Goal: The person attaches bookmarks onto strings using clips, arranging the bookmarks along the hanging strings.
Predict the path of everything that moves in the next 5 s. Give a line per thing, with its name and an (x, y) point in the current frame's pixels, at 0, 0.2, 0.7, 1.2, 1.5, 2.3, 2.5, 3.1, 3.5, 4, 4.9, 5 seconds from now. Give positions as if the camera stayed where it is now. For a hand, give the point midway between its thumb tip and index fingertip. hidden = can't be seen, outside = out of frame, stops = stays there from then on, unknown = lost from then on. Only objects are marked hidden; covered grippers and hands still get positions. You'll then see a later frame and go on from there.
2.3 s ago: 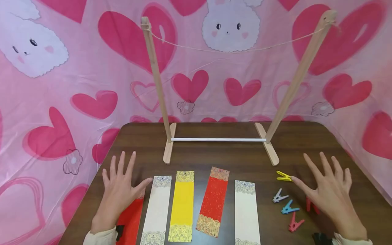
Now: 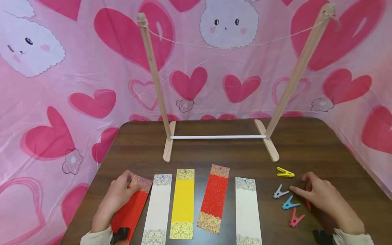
red bookmark: (131, 210) (133, 208) (132, 197) (136, 181) (133, 175) (146, 162) (148, 160) (140, 151) (146, 139) (149, 121) (150, 81) (152, 80)
red clip: (309, 203) (309, 203) (308, 201) (302, 180) (294, 179) (294, 174) (291, 167) (279, 138) (273, 123) (259, 105) (219, 73) (212, 62)
left hand: (135, 186) (137, 183) (130, 171) (122, 163) (120, 163) (144, 164) (146, 160) (139, 146) (145, 135) (150, 115) (150, 73) (151, 70)
right hand: (300, 186) (301, 188) (302, 188) (306, 172) (299, 173) (291, 173) (291, 169) (278, 142) (273, 123) (262, 106) (228, 74) (221, 63)

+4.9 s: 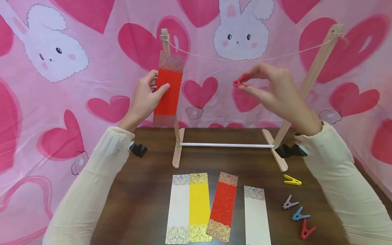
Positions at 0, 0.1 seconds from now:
red clip: (239, 82) (234, 73)
right hand: (243, 84) (237, 73)

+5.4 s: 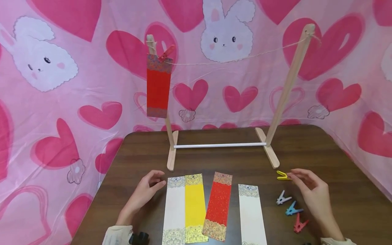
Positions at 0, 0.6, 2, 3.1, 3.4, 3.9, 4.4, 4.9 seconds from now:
white bookmark: (175, 211) (175, 210) (184, 221) (180, 207) (178, 202) (174, 197) (174, 173) (176, 152)
gray clip: (282, 199) (282, 199) (282, 199) (278, 191) (279, 190) (279, 182) (278, 165) (276, 140)
left hand: (162, 179) (168, 183) (173, 207) (165, 182) (164, 180) (166, 175) (166, 154) (169, 132)
right hand: (294, 175) (289, 186) (282, 198) (284, 196) (285, 192) (285, 186) (285, 167) (282, 142)

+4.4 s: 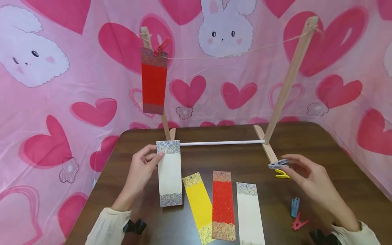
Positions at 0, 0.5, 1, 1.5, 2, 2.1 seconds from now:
white bookmark: (170, 173) (172, 152) (175, 131) (179, 114) (186, 104) (187, 102)
gray clip: (278, 164) (276, 138) (263, 117) (245, 98) (222, 65) (216, 58)
left hand: (162, 153) (165, 131) (168, 110) (171, 92) (179, 80) (180, 78)
right hand: (284, 166) (282, 140) (270, 116) (251, 97) (228, 61) (221, 51)

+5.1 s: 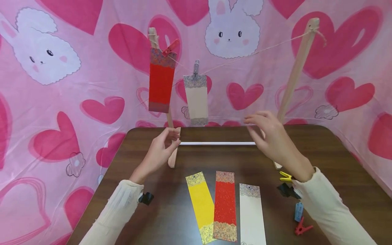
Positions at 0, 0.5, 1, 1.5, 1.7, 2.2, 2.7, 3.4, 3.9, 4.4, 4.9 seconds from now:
yellow bookmark: (202, 206) (202, 206) (202, 206) (203, 206) (203, 207) (206, 210) (201, 204) (201, 194) (199, 178) (196, 172) (204, 158)
blue clip: (299, 212) (299, 212) (299, 212) (299, 212) (290, 207) (289, 208) (291, 198) (295, 195) (298, 193) (299, 195) (306, 166)
left hand: (179, 138) (183, 158) (186, 171) (196, 182) (195, 187) (193, 191) (189, 183) (189, 171) (189, 156) (189, 154) (197, 141)
right hand: (247, 126) (268, 156) (301, 183) (300, 205) (298, 208) (299, 210) (303, 203) (306, 194) (307, 192) (307, 194) (316, 166)

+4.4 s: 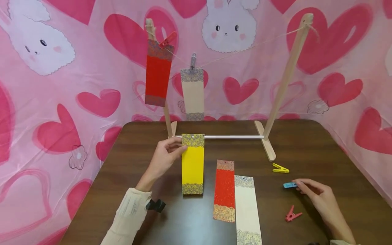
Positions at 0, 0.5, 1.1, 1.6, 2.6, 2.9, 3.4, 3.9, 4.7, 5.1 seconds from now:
yellow bookmark: (193, 164) (201, 150) (206, 137) (215, 118) (216, 108) (217, 111) (220, 111) (220, 97) stops
blue clip: (290, 185) (298, 157) (290, 121) (264, 78) (224, 61) (222, 72) (223, 75) (222, 63) stops
left hand: (186, 147) (194, 134) (202, 118) (211, 98) (212, 87) (213, 90) (214, 90) (212, 99) (199, 124) (199, 138)
right hand: (298, 184) (306, 158) (298, 118) (269, 71) (221, 54) (221, 64) (222, 68) (230, 60) (250, 101) (257, 119)

